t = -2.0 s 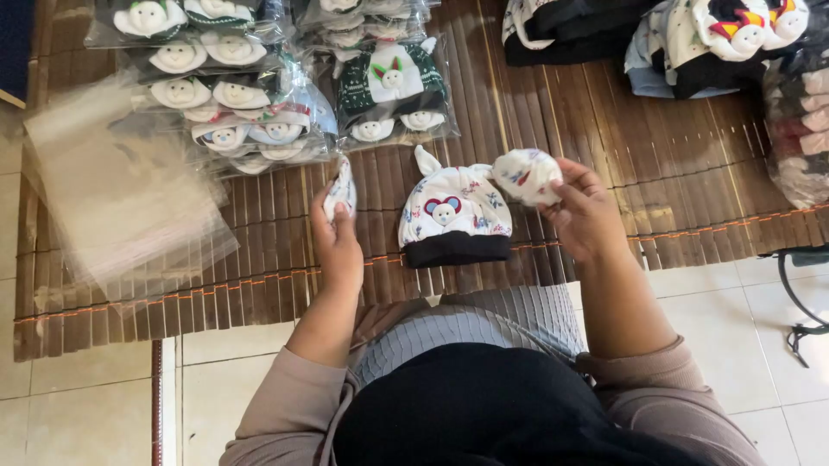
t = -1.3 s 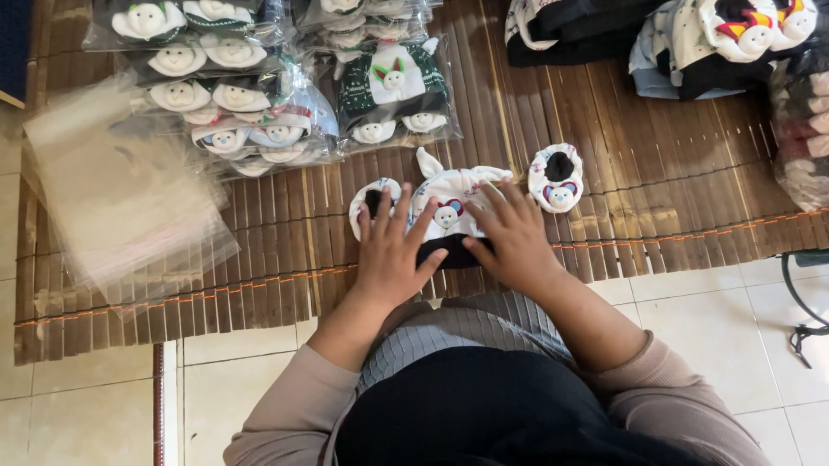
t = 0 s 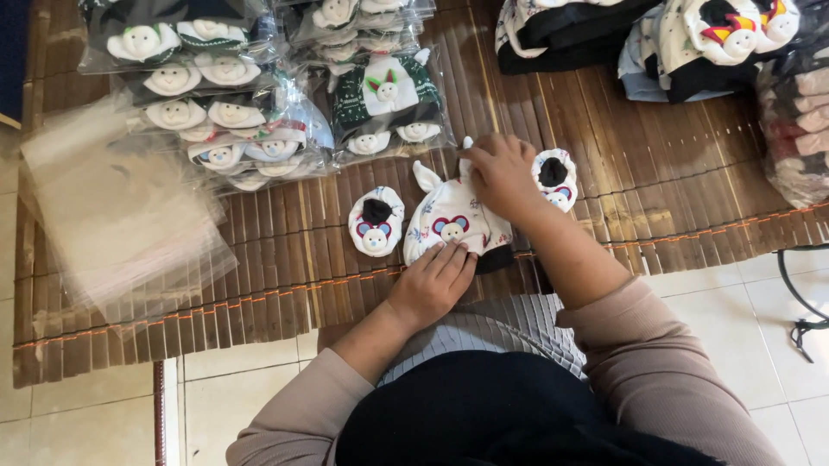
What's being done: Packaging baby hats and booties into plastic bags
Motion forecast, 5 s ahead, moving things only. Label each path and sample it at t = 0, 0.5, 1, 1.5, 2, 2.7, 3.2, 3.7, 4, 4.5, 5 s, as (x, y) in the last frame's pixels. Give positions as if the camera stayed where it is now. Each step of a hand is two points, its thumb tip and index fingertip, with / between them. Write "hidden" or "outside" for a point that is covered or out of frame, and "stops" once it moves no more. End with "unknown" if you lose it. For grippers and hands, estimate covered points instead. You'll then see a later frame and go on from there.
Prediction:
white patterned baby hat with ears and black brim: (456, 217) (441, 227) (459, 215) (467, 211) (460, 201) (473, 209) (471, 214) (473, 214) (450, 227) (470, 201) (470, 207)
white baby bootie with mouse face: (376, 221) (376, 221) (376, 221) (376, 221) (376, 221) (376, 221) (376, 221) (376, 217) (434, 183) (464, 242) (460, 257)
white baby bootie with mouse face: (554, 180) (554, 180) (549, 185) (592, 183) (509, 226) (510, 247) (511, 263) stops
left hand: (472, 267)/(478, 251) (469, 267)/(474, 256) (470, 249)/(476, 239) (473, 234)/(472, 225) (471, 219)/(473, 210) (490, 244)/(498, 231) (431, 256)/(426, 245) (458, 258)/(449, 237) (469, 255)/(463, 242) (452, 227)/(451, 223) (454, 237)/(458, 215)
right hand: (471, 172)/(462, 159) (421, 183)/(425, 169) (531, 220)/(534, 170) (619, 187)/(615, 169) (513, 232)/(513, 207) (496, 247)/(499, 246) (403, 268)/(410, 254) (366, 241)/(349, 211) (454, 189)/(443, 162) (469, 272)/(452, 250) (468, 269)/(459, 241)

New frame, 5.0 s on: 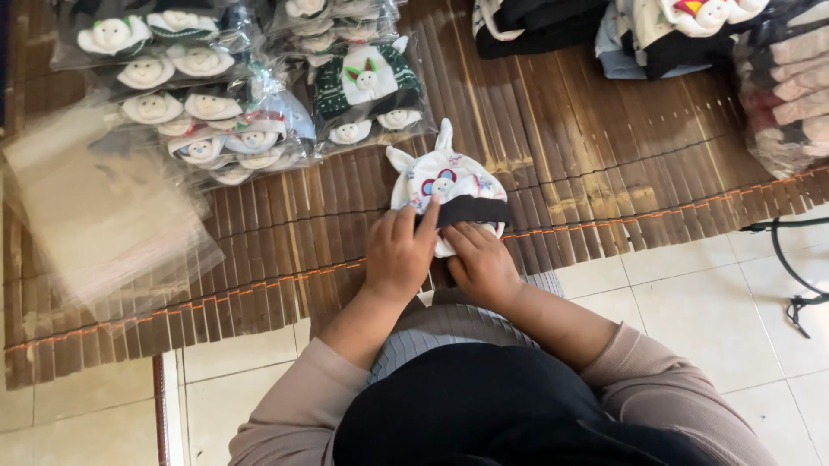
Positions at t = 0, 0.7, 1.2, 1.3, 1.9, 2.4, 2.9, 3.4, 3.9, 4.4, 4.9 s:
white patterned baby hat with ears and black brim: (449, 189) (447, 185) (447, 187) (446, 187) (444, 195) (443, 200) (444, 203) (447, 208) (438, 214) stops
white baby bootie with mouse face: (444, 242) (428, 237) (426, 247) (428, 247) (437, 250) (437, 250) (434, 256) (441, 268) stops
white baby bootie with mouse face: (494, 229) (494, 229) (494, 229) (494, 229) (494, 229) (494, 229) (475, 249) (479, 261) stops
left hand: (435, 221)/(438, 198) (416, 232)/(431, 208) (421, 237)/(431, 208) (421, 238)/(431, 207) (423, 244)/(440, 217) (420, 244)/(420, 242) (416, 249)/(416, 253) (425, 256)/(445, 235) (427, 254)/(449, 237) (427, 260)/(451, 241) (438, 278)/(446, 241)
right hand: (453, 253)/(442, 225) (433, 232)/(438, 233) (439, 256)/(428, 242) (447, 256)/(431, 242) (475, 235)/(471, 204) (485, 242)/(475, 221) (490, 241)/(487, 234) (473, 170)/(465, 157) (411, 172)/(422, 158) (407, 148)/(410, 136) (425, 209)/(418, 187)

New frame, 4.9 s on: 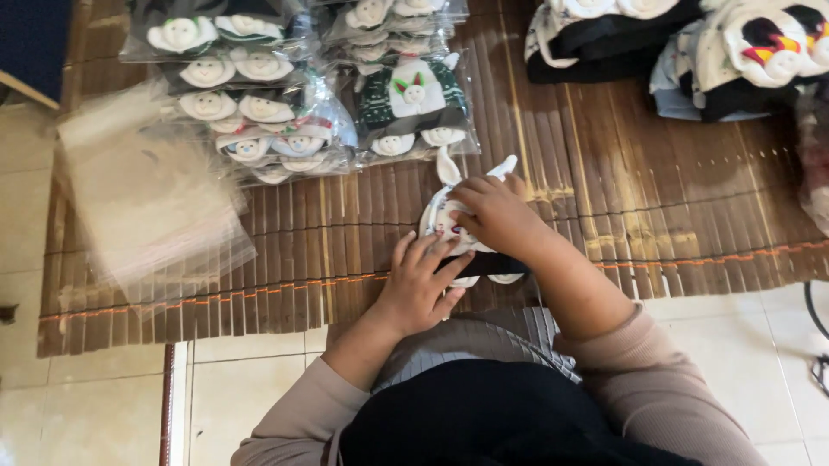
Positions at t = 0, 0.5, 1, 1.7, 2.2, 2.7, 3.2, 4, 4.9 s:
white patterned baby hat with ears and black brim: (466, 230) (468, 239) (468, 239) (473, 226) (479, 221) (481, 213) (486, 216) stops
white baby bootie with mouse face: (465, 280) (465, 280) (465, 280) (459, 279) (456, 271) (491, 237) (472, 261) (476, 258) (477, 271)
clear plastic bag: (155, 192) (141, 195) (130, 197) (355, 255) (361, 247) (361, 244) (362, 227) (370, 227) (367, 232)
left hand: (464, 290)/(475, 254) (234, 280)/(201, 248) (176, 289)/(161, 276) (449, 265)/(426, 229) (415, 269)/(413, 231) (407, 273)/(408, 255) (440, 269)/(436, 256) (445, 272)/(442, 260) (474, 238)/(446, 215)
right hand: (456, 221)/(451, 198) (506, 235)/(501, 215) (512, 239)/(509, 227) (455, 295)/(457, 242) (469, 275)/(447, 234) (498, 239)/(482, 200) (482, 266)/(469, 217) (483, 247)/(468, 212) (522, 236)/(543, 219)

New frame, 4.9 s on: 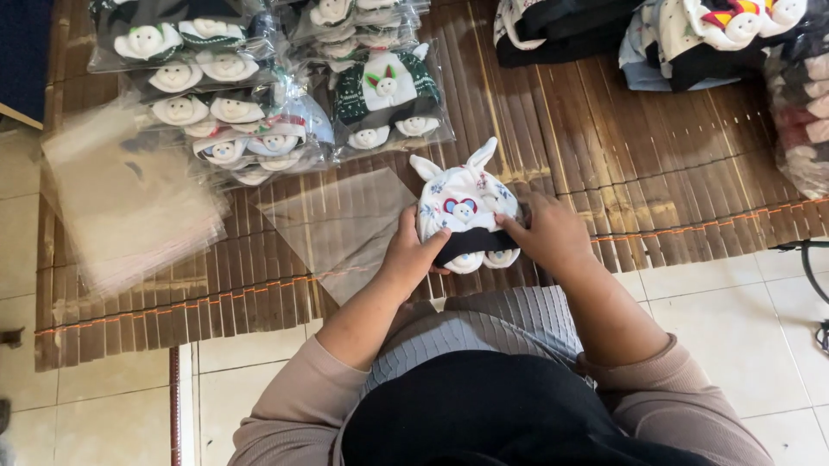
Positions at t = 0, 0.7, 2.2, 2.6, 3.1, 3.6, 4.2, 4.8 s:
white patterned baby hat with ears and black brim: (468, 210) (475, 197) (573, 170) (593, 163) (606, 164) (618, 170) (606, 169) (490, 189)
white baby bootie with mouse face: (462, 260) (472, 249) (590, 219) (600, 210) (607, 217) (609, 225) (598, 226) hidden
white baby bootie with mouse face: (501, 256) (507, 242) (614, 207) (627, 202) (635, 208) (641, 216) (630, 218) hidden
clear plastic bag: (343, 230) (343, 230) (371, 227) (363, 198) (397, 157) (427, 139) (430, 136) (436, 132)
left hand: (450, 228)/(423, 207) (460, 223)/(439, 185) (406, 299)/(413, 286) (403, 206)/(402, 190) (402, 165)/(408, 140) (470, 187)/(484, 182) (444, 207)/(448, 191) (441, 204)/(444, 196)
right hand: (500, 222)/(522, 203) (501, 204)/(518, 180) (611, 178)/(608, 170) (636, 180)/(621, 174) (647, 183)/(633, 165) (656, 187)/(644, 167) (644, 191)/(642, 170) (518, 222)/(529, 196)

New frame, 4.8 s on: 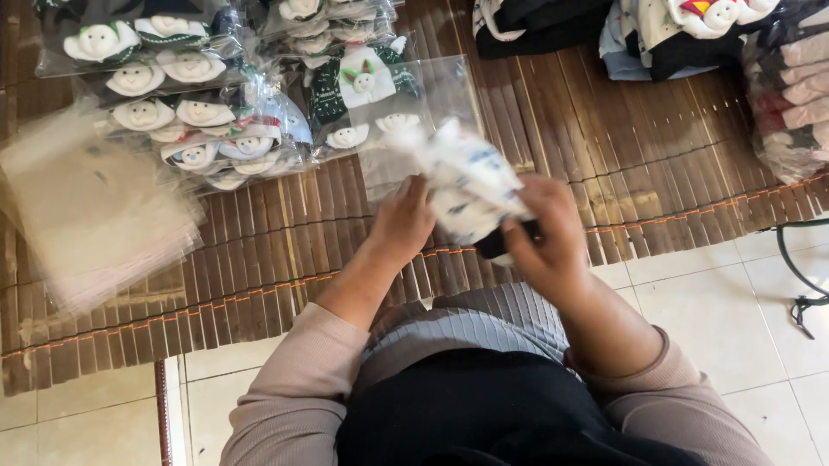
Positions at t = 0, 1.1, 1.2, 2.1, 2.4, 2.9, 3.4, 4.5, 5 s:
white patterned baby hat with ears and black brim: (473, 188) (484, 220) (487, 219) (505, 196) (469, 203) (469, 190) (470, 181) (462, 185) (457, 176)
clear plastic bag: (417, 129) (418, 132) (414, 128) (402, 132) (412, 142) (436, 139) (462, 139) (433, 173) (443, 153)
left hand: (425, 203)/(427, 195) (442, 209)/(460, 173) (442, 192)/(466, 174) (433, 204)/(469, 167) (437, 193)/(461, 158) (462, 201)/(469, 172) (494, 241)/(501, 209) (507, 280)/(517, 219) (376, 194)/(413, 176)
right hand: (502, 220)/(512, 194) (521, 237)/(499, 222) (521, 235)/(500, 214) (539, 202)/(535, 179) (490, 227)/(475, 205) (481, 227)/(499, 220) (484, 231)/(502, 228) (484, 234)/(466, 214) (474, 224)/(477, 201)

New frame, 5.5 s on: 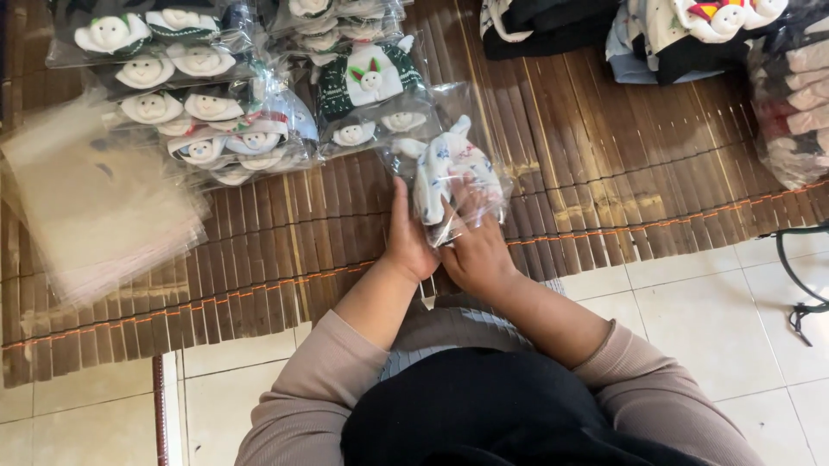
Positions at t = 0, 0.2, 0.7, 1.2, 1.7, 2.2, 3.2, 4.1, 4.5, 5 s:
white patterned baby hat with ears and black brim: (457, 177) (456, 177) (456, 165) (456, 158) (449, 156) (444, 158) (451, 179) (451, 169) stops
white baby bootie with mouse face: hidden hidden hidden hidden hidden (446, 207) (440, 228) (463, 215) stops
white baby bootie with mouse face: hidden hidden hidden hidden hidden (479, 194) (479, 223) (491, 198) stops
clear plastic bag: (449, 162) (444, 159) (447, 170) (454, 180) (451, 182) (449, 186) (453, 209) (457, 189) (459, 181) (462, 182)
left hand: (391, 174)/(446, 176) (394, 158)/(448, 173) (405, 166)/(453, 180) (412, 179)/(456, 184) (416, 183)/(443, 193) (423, 204)/(411, 203) (400, 224)/(385, 184) (473, 251)/(462, 249) (475, 252)/(466, 245) (477, 248)/(474, 236)
right hand: (438, 239)/(437, 193) (436, 248)/(443, 207) (442, 248)/(438, 202) (444, 241)/(441, 206) (435, 236)/(435, 198) (471, 287)/(458, 233) (505, 245)/(514, 222) (522, 199)/(529, 182) (531, 242)/(525, 230) (469, 265)/(467, 256)

